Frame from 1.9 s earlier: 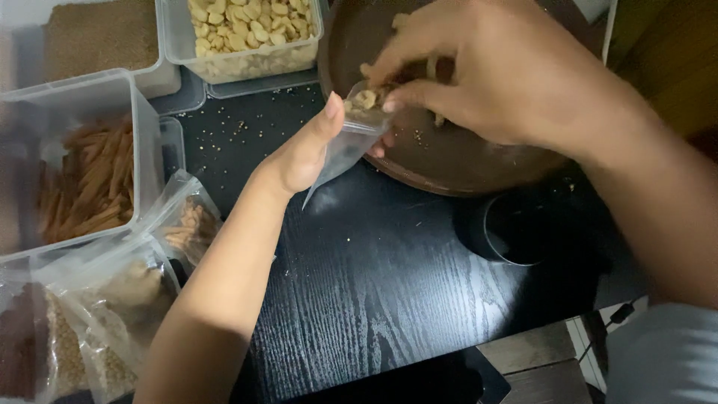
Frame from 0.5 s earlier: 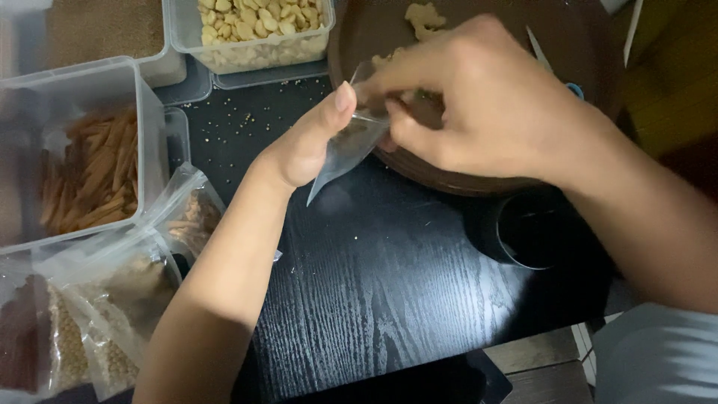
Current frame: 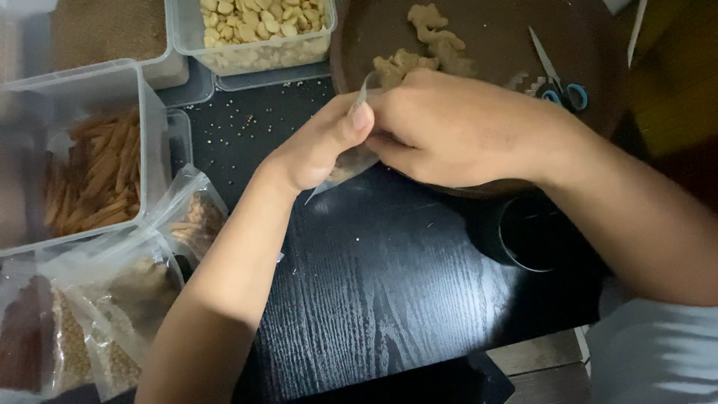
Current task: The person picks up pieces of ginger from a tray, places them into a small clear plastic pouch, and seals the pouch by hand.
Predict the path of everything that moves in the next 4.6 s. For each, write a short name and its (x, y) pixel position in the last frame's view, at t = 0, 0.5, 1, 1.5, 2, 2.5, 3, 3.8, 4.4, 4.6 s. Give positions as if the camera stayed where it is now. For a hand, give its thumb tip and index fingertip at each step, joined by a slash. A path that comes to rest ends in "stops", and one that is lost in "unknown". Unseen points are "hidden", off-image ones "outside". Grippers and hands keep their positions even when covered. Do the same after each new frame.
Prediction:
small clear zip pouch: (350, 155) (356, 129) stops
large broad ginger piece: hidden hidden (504, 104) (504, 104) (504, 104) (504, 104) (504, 104) (514, 98) (518, 49) (510, 43)
curved branching ginger piece: (429, 21) (429, 21) (429, 21) (429, 21) (429, 21) (441, 20) (424, 43) (430, 42) stops
oblong ginger piece: (451, 55) (451, 55) (457, 55) (477, 60) (501, 65) stops
left hand: (365, 109)/(354, 139) (373, 105)/(401, 96) (374, 142)/(408, 113) (374, 141)/(409, 113) (373, 140)/(409, 112) (373, 138)/(408, 110) (371, 137)/(404, 108) (372, 137)/(406, 109) (371, 94)/(403, 103) (363, 90)/(406, 102)
right hand: (374, 139)/(402, 153) (408, 58)/(383, 56) (451, 94)/(463, 51) (457, 77)/(473, 61) (449, 43)/(459, 27) (452, 38)/(459, 17) (423, 74)/(417, 52) (514, 101)/(510, 76) (527, 54)/(513, 43) (520, 47)/(514, 36)

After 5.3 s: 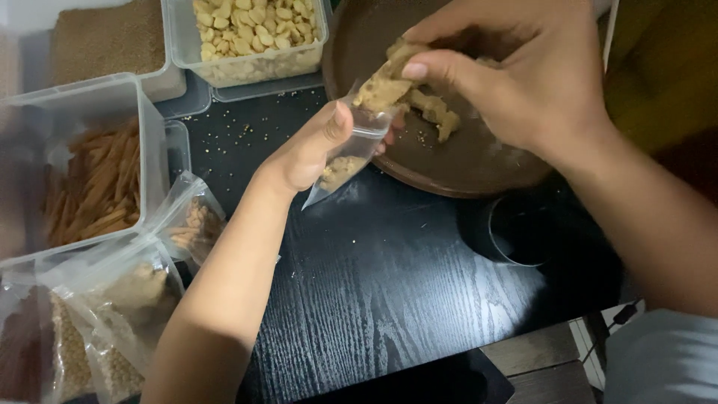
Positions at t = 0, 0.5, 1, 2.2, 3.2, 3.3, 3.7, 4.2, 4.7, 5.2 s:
small clear zip pouch: (350, 148) (345, 160) (343, 162) (353, 149) (351, 165) (353, 165) (352, 164) (358, 163) (350, 168) (349, 158)
small knobby ginger piece: (340, 172) (334, 175) (334, 178) (339, 185) (335, 190) (336, 190) (334, 188) (336, 188) (330, 191) (330, 196)
large broad ginger piece: (388, 79) (362, 126) (347, 153) (347, 119) (350, 159) (352, 162) (357, 161) (353, 151) (340, 159) (338, 160)
left hand: (343, 112)/(402, 122) (345, 112)/(410, 107) (346, 104)/(402, 114) (353, 122)/(407, 131) (352, 118)/(412, 123) (355, 118)/(411, 136) (352, 120)/(408, 144) (355, 125)/(420, 151) (351, 111)/(397, 158) (339, 107)/(416, 137)
right hand: (398, 58)/(409, 46) (370, 98)/(351, 115) (373, 155)/(369, 124) (401, 90)/(355, 105) (380, 120)/(355, 124) (392, 123)/(359, 123) (373, 142)/(358, 134) (392, 132)/(378, 108) (368, 128)/(364, 136) (380, 105)/(402, 139)

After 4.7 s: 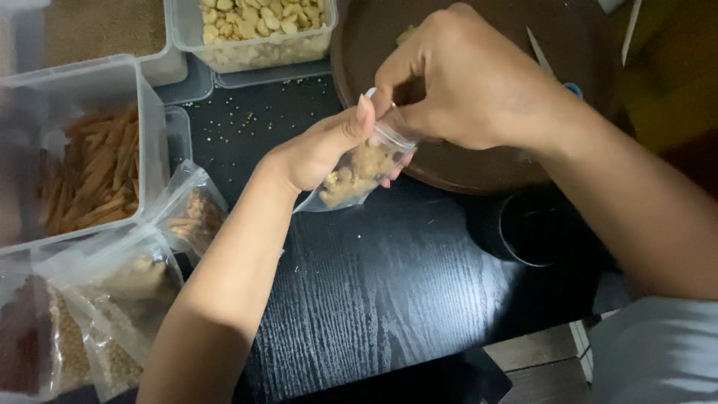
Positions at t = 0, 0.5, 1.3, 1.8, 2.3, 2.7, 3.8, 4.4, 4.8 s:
small clear zip pouch: (361, 163) (362, 152) (372, 167) (366, 153) (366, 151) (371, 156) (275, 254) (293, 246) (294, 253)
small knobby ginger piece: (341, 187) (341, 192) (357, 204) (360, 184) (353, 185) (358, 203) (284, 285) (298, 281) (296, 290)
large broad ginger piece: (370, 159) (365, 156) (377, 170) (377, 160) (368, 141) (377, 158) (260, 253) (282, 242) (281, 251)
left hand: (367, 103)/(411, 154) (355, 99)/(431, 132) (366, 102)/(428, 151) (390, 128)/(415, 117) (388, 143)/(407, 117) (393, 127)/(391, 118) (243, 227)/(248, 212) (254, 212)/(252, 205) (243, 224)/(251, 218)
right hand: (382, 121)/(378, 130) (398, 97)/(418, 134) (385, 160)/(374, 158) (377, 127)/(381, 117) (384, 111)/(414, 105) (397, 96)/(417, 93) (264, 222)/(261, 206) (275, 214)/(279, 207) (277, 228)/(294, 174)

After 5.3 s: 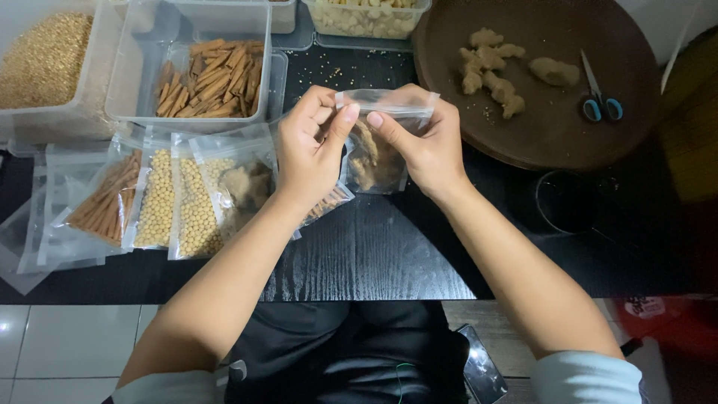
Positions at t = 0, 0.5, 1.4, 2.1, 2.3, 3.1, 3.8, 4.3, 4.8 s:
small clear zip pouch: (379, 141) (381, 140) (380, 142) (378, 142) (379, 139) (376, 147) (378, 150) (377, 152) (375, 156)
small knobby ginger piece: (370, 172) (371, 169) (370, 171) (369, 168) (370, 161) (367, 174) (371, 180) (369, 183) (367, 190)
large broad ginger piece: (367, 141) (371, 143) (370, 146) (371, 149) (372, 145) (369, 150) (369, 154) stops
left hand: (350, 104)/(352, 112) (358, 106)/(364, 108) (357, 109)/(359, 115) (363, 111)/(363, 113) (363, 112)/(361, 115) (362, 113)/(362, 115) (360, 117)/(361, 118) (362, 120)/(365, 122) (358, 125)/(363, 129)
right hand: (368, 115)/(374, 109) (364, 112)/(373, 110) (359, 114)/(370, 114) (367, 121)/(373, 119) (369, 121)/(374, 119) (369, 124)/(374, 123) (369, 126)/(373, 126) (369, 128)/(373, 126) (371, 128)/(380, 124)

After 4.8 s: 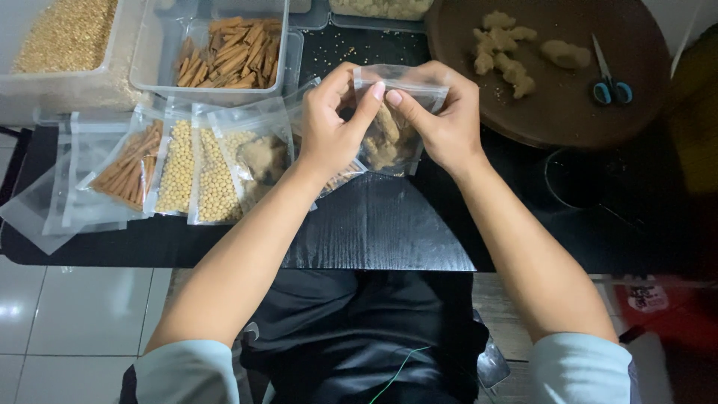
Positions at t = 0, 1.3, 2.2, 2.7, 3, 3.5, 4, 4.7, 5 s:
right hand: (389, 93)/(398, 91) (393, 91)/(395, 99) (404, 82)/(408, 91) (415, 78)/(432, 95) (417, 79)/(429, 100) (414, 80)/(415, 105) (390, 102)/(401, 123) (391, 102)/(390, 116) (390, 103)/(399, 123)

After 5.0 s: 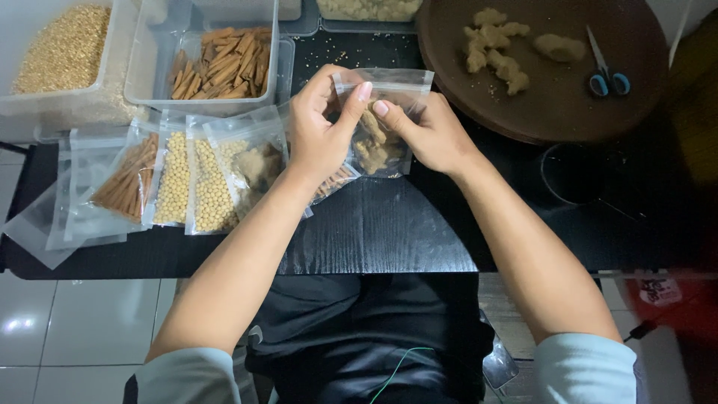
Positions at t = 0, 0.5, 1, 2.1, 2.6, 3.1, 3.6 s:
small clear zip pouch: (381, 122) (386, 111) (392, 102) (275, 154) (227, 165) (224, 171) (207, 177)
small knobby ginger piece: (374, 156) (379, 152) (382, 153) (277, 202) (227, 200) (220, 204) (213, 208)
large broad ginger piece: (372, 126) (379, 113) (384, 98) (279, 150) (224, 152) (230, 163) (205, 166)
left hand: (367, 86)/(367, 88) (380, 98)/(359, 59) (389, 110)/(382, 90) (262, 142)/(254, 133) (203, 160)/(180, 137) (207, 170)/(220, 153) (57, 203)/(48, 178)
right hand: (378, 105)/(390, 125) (388, 88)/(393, 116) (405, 69)/(397, 66) (294, 143)/(297, 88) (258, 161)/(240, 129) (263, 155)/(244, 139) (232, 151)/(213, 134)

